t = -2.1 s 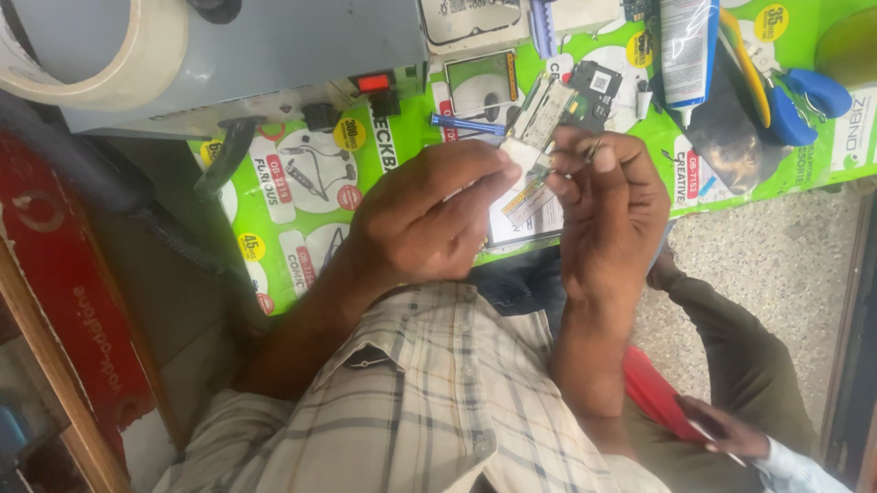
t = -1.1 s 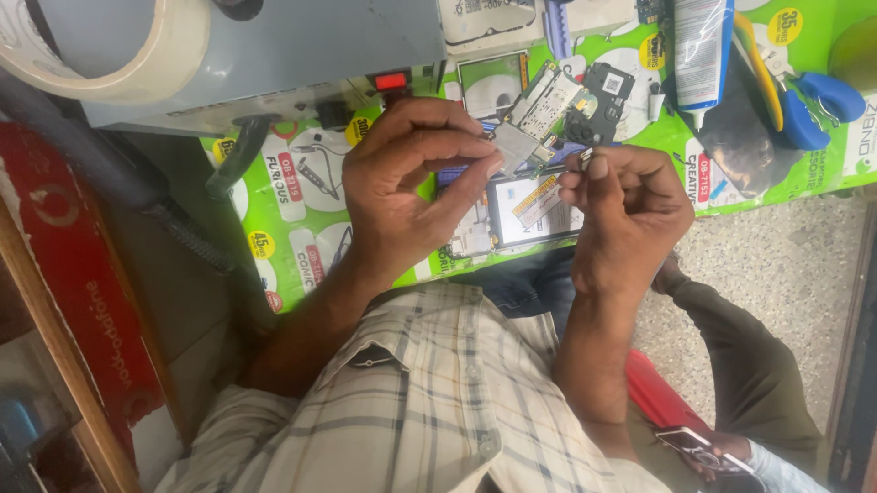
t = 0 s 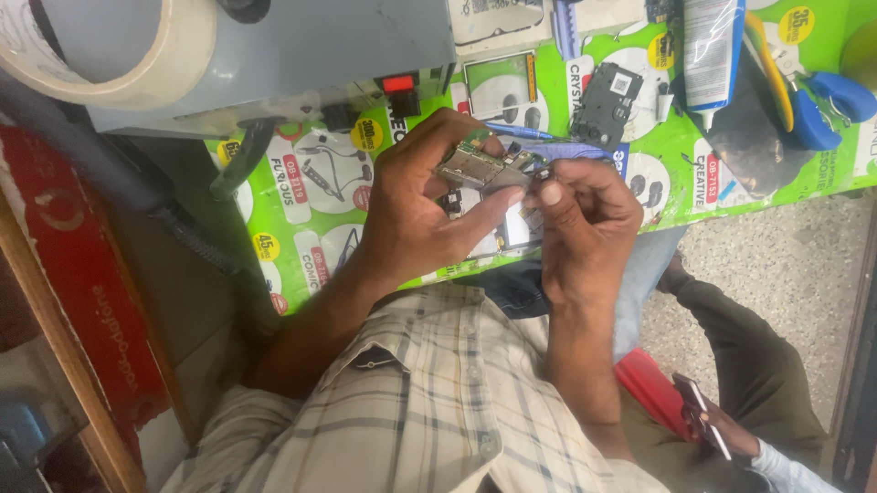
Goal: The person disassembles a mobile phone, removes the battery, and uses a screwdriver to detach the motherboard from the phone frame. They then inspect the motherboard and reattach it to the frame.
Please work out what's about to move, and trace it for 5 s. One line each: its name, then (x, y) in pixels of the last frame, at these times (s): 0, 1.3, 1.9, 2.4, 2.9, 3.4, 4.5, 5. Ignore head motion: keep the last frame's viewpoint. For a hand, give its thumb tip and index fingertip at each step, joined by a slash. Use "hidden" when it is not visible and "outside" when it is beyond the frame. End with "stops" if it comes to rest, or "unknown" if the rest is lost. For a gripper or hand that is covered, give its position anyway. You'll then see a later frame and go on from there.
phone motherboard: (486, 164) (493, 187) (492, 203) (492, 210) (521, 206) (639, 254) (458, 263) (463, 249)
small metallic phone component: (540, 177) (543, 180) (549, 187) (546, 195) hidden hidden hidden hidden
left hand: (511, 195)/(496, 149) (520, 207)/(508, 165) (522, 212)/(508, 187) (519, 220)/(507, 198) (502, 210)/(518, 202) (434, 258)/(427, 231) (467, 294)/(447, 224) (462, 302)/(451, 248)
right hand: (550, 189)/(563, 168) (538, 191)/(555, 167) (545, 199)/(558, 173) (534, 200)/(547, 188) (542, 247)/(544, 206) (661, 243)/(691, 205) (481, 286)/(484, 285) (493, 276)/(488, 272)

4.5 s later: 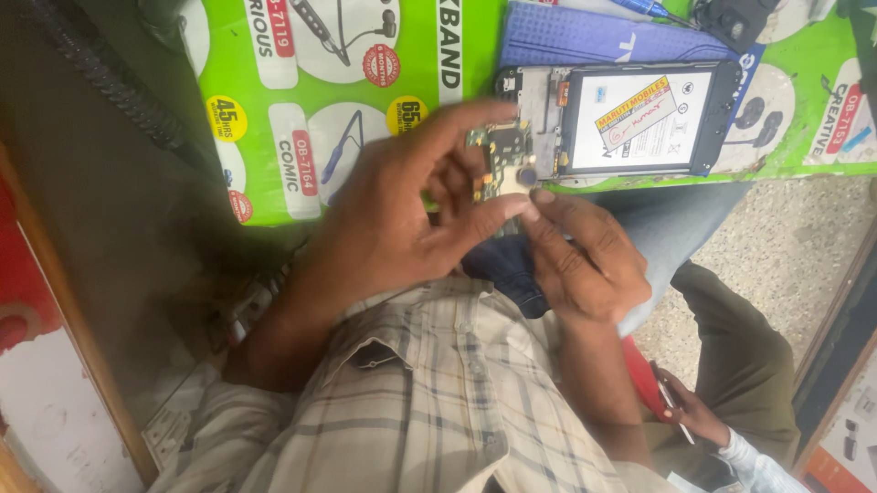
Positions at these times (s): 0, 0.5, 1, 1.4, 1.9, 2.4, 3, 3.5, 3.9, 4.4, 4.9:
phone motherboard: (503, 167) (514, 148) (519, 133) (527, 128) (528, 126) (528, 124) (527, 125) (529, 122) (528, 121) (535, 118) (540, 116)
open phone frame with battery: (617, 120) (617, 120) (617, 120) (617, 125) (614, 123) (613, 122) (617, 120) (616, 117) (617, 114) (615, 102) (609, 108)
left hand: (514, 211)/(504, 103) (505, 221)/(516, 134) (498, 204)/(503, 133) (506, 197)/(503, 139) (510, 195)/(505, 143) (512, 192)/(515, 157) (504, 198)/(521, 154) (509, 194)/(536, 129) (507, 197)/(534, 117) (507, 198)/(540, 119) (508, 196)/(541, 119)
right hand: (520, 206)/(531, 203) (535, 196)/(540, 186) (521, 197)/(550, 182) (537, 197)/(581, 185) (536, 194)/(577, 185) (537, 196)/(572, 189) (523, 192)/(551, 177) (533, 189)/(552, 165) (551, 193)/(561, 171) (583, 115)/(575, 84) (605, 109)/(588, 87)

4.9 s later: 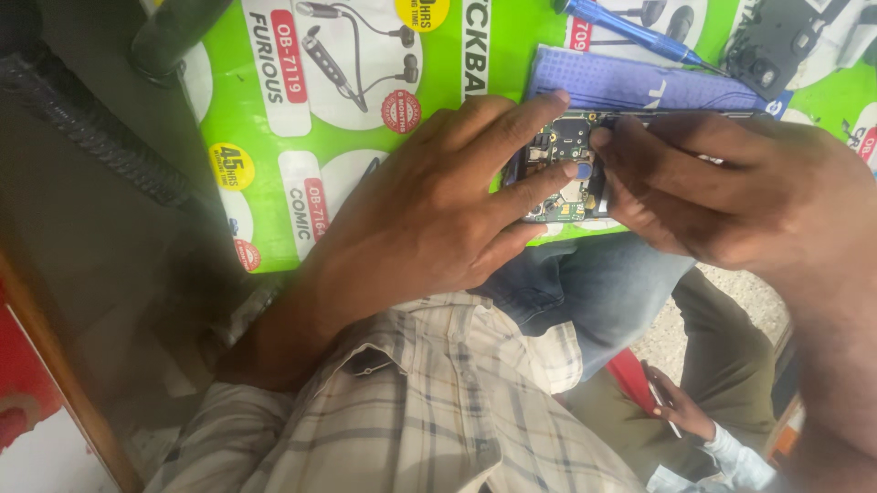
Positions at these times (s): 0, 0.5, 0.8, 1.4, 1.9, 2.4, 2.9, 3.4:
open phone frame with battery: (633, 162) (629, 155) (631, 149) (609, 130) (609, 127) (602, 115) (592, 106) (588, 106)
left hand: (526, 240)/(564, 171) (527, 235)/(561, 165) (524, 240)/(561, 169) (520, 237)/(551, 164) (517, 232)/(542, 164) (511, 227)/(537, 160) (521, 217)/(542, 155) (519, 212)/(538, 151)
right hand: (629, 162)/(612, 140) (621, 162)/(608, 143) (616, 198)/(602, 175) (590, 174)/(583, 137) (583, 183)/(589, 150) (574, 182)/(585, 143) (584, 139)/(605, 151) (594, 131)/(612, 155)

